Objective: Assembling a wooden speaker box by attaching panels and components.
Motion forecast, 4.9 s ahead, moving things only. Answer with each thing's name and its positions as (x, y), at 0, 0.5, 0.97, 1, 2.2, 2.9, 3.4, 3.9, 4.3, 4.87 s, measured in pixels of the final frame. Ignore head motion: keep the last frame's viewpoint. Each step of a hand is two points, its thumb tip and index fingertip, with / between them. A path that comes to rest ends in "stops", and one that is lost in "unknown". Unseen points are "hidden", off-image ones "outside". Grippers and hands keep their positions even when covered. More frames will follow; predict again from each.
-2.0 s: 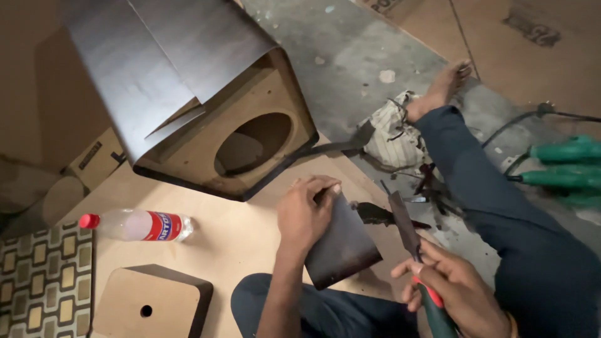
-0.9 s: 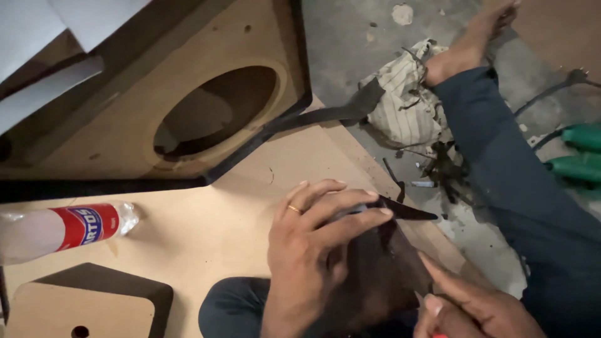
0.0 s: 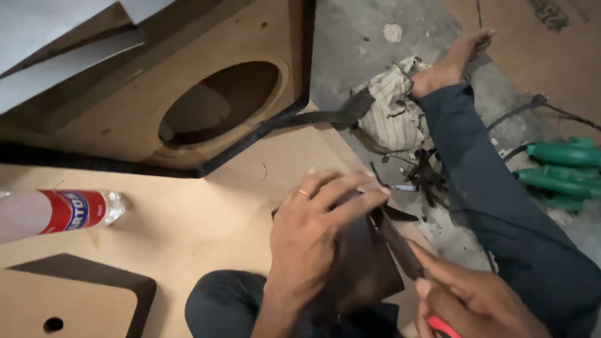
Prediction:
small wooden box with dark laminated sides: (349, 258) (344, 271) (337, 266) (338, 268) (340, 274) (336, 263) (336, 263) (339, 274) (348, 266) (362, 247)
flat file with green and red handle: (418, 282) (420, 297) (423, 312) (424, 314) (427, 328) outside outside (396, 326) (397, 333) (360, 312)
left hand: (339, 214)/(374, 190) (350, 236)/(379, 209) (363, 255)/(397, 244) (363, 257)/(397, 244) (370, 257)/(384, 250) (369, 264)/(393, 259) (360, 264)/(390, 256) (362, 261)/(397, 253) outside/(369, 234) (419, 321)/(364, 214)
right hand: (423, 290)/(406, 253) (414, 287)/(386, 245) (411, 298)/(389, 253) (409, 297)/(389, 252) (417, 304)/(391, 257) (416, 332)/(390, 282) (400, 320)/(380, 268) (392, 312)/(379, 267) outside/(399, 300) (361, 329)/(359, 303)

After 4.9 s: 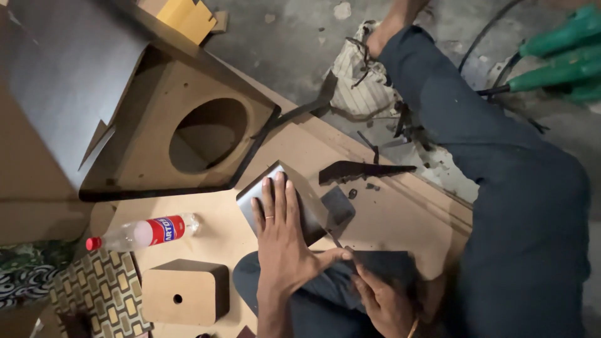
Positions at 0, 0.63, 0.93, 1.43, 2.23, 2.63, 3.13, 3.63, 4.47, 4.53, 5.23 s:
flat file with green and red handle: (355, 265) (351, 257) (347, 260) (351, 256) (345, 253) (334, 232) (354, 250) (354, 254) (355, 250) (352, 250) (377, 255)
left hand: (352, 254)/(283, 183) (347, 248)/(277, 183) (343, 249)/(293, 191) (344, 250)/(291, 181) (346, 250)/(285, 181) (337, 237)/(277, 179) (343, 233)/(273, 176) (343, 240)/(270, 179) (340, 232)/(275, 180) (336, 227)/(275, 179) (300, 213)/(252, 146)
right hand: (356, 278)/(354, 258) (356, 263)/(345, 238) (348, 259)/(340, 233) (353, 264)/(350, 238) (351, 261)/(344, 237) (340, 238)/(328, 221) (350, 257)/(343, 233) (359, 265)/(350, 238) (360, 263)/(349, 233) (354, 258)/(343, 229) (356, 246)/(359, 240)

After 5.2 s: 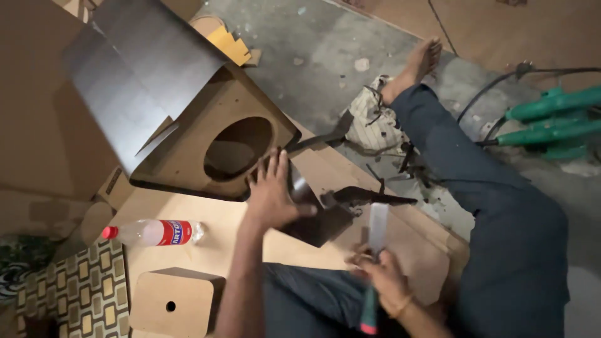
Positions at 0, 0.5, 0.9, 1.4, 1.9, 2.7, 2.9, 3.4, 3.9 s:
small wooden box with dark laminated sides: (302, 202) (308, 208) (314, 218) (283, 219) (282, 220) (281, 219) (274, 215) stops
flat file with green and red handle: (374, 266) (356, 262) (375, 252) (324, 232) (324, 231) (336, 246) (341, 260) (345, 267) (349, 272)
left hand: (314, 214)/(279, 151) (288, 178)/(284, 156) (288, 189)/(288, 172) (284, 204)/(289, 189) (280, 209)/(286, 188) (294, 220)/(301, 206) (294, 223)/(300, 211) (299, 229)/(306, 219) (301, 225)/(311, 223)
right hand: (355, 256)/(358, 252) (341, 262)/(339, 252) (362, 246)/(366, 234) (305, 218)/(308, 204) (306, 211)/(309, 202) (319, 231)/(321, 221) (324, 243)/(325, 229) (330, 251)/(330, 237) (340, 263)/(338, 244)

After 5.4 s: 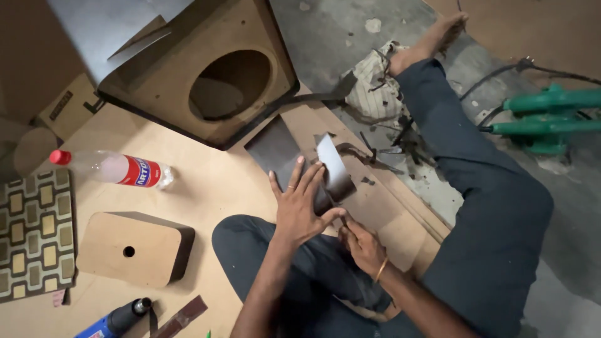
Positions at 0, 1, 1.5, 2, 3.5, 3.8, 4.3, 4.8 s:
small wooden box with dark laminated sides: (286, 167) (285, 164) (287, 160) (287, 159) (240, 186) (237, 186) (262, 179) (280, 168)
flat file with green and red handle: (347, 225) (349, 209) (336, 208) (337, 205) hidden hidden (358, 259) (358, 259)
left hand: (346, 214)/(320, 169) (347, 214)/(298, 153) (342, 199)/(301, 150) (335, 209)/(303, 152) (225, 229)/(238, 206) (221, 229)/(232, 204) (236, 219)/(240, 198) (255, 208)/(244, 180)
right hand: (345, 230)/(341, 211) (351, 216)/(349, 196) (340, 211)/(334, 196) (335, 209)/(333, 192) (323, 245)/(320, 239) (313, 249)/(304, 226) (351, 158)/(361, 152) (333, 192)/(326, 174)

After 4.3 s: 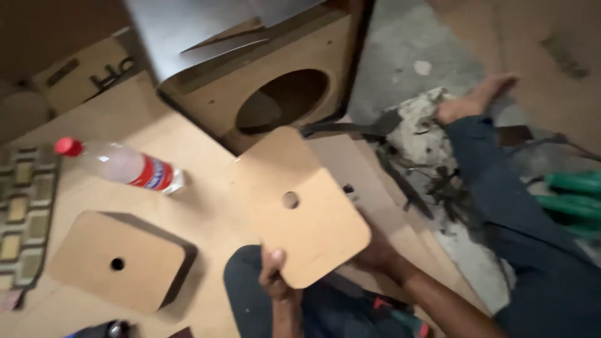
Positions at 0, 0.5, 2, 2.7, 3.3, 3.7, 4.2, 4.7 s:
small wooden box with dark laminated sides: (299, 205) (336, 204) (475, 199) (381, 224) (360, 209) (371, 196) (349, 209) (365, 204)
flat file with green and red handle: (387, 308) (387, 308) (387, 308) (387, 308) (387, 308) (380, 297) (411, 278) (407, 282)
left hand: (275, 254)/(274, 224) (313, 253)/(289, 208) (385, 246)/(386, 243) (350, 249)/(341, 226) (366, 279)/(336, 228) (406, 242)/(416, 200) (403, 220)/(393, 200) (420, 245)/(405, 190)
right hand: (394, 198)/(404, 192) (395, 243)/(380, 218) (527, 258)/(531, 214) (416, 240)/(419, 201) (396, 209)/(388, 195) (389, 307)/(375, 289) (412, 275)/(412, 284) (407, 274)/(407, 279)

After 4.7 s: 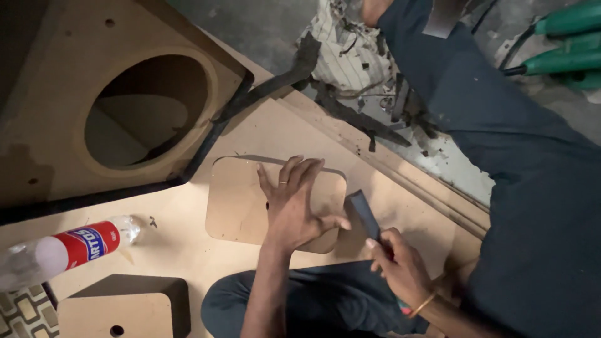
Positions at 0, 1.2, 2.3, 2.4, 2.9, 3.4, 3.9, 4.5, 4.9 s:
flat file with green and red handle: (380, 246) (362, 261) (367, 243) (368, 247) (373, 224) (377, 230) (378, 222) (375, 213) (382, 230)
left hand: (354, 224)/(321, 162) (349, 226)/(318, 175) (339, 203)/(322, 173) (346, 208)/(321, 173) (338, 202)/(318, 176) (349, 209)/(315, 176) (345, 202)/(320, 177) (342, 203)/(317, 179) (346, 214)/(316, 184)
right hand: (370, 244)/(376, 246) (352, 259)/(356, 267) (357, 239)/(368, 248) (358, 247)/(366, 253) (366, 227)/(375, 232) (372, 230)/(368, 199) (375, 223)/(361, 195) (374, 219)/(362, 193) (375, 233)/(366, 205)

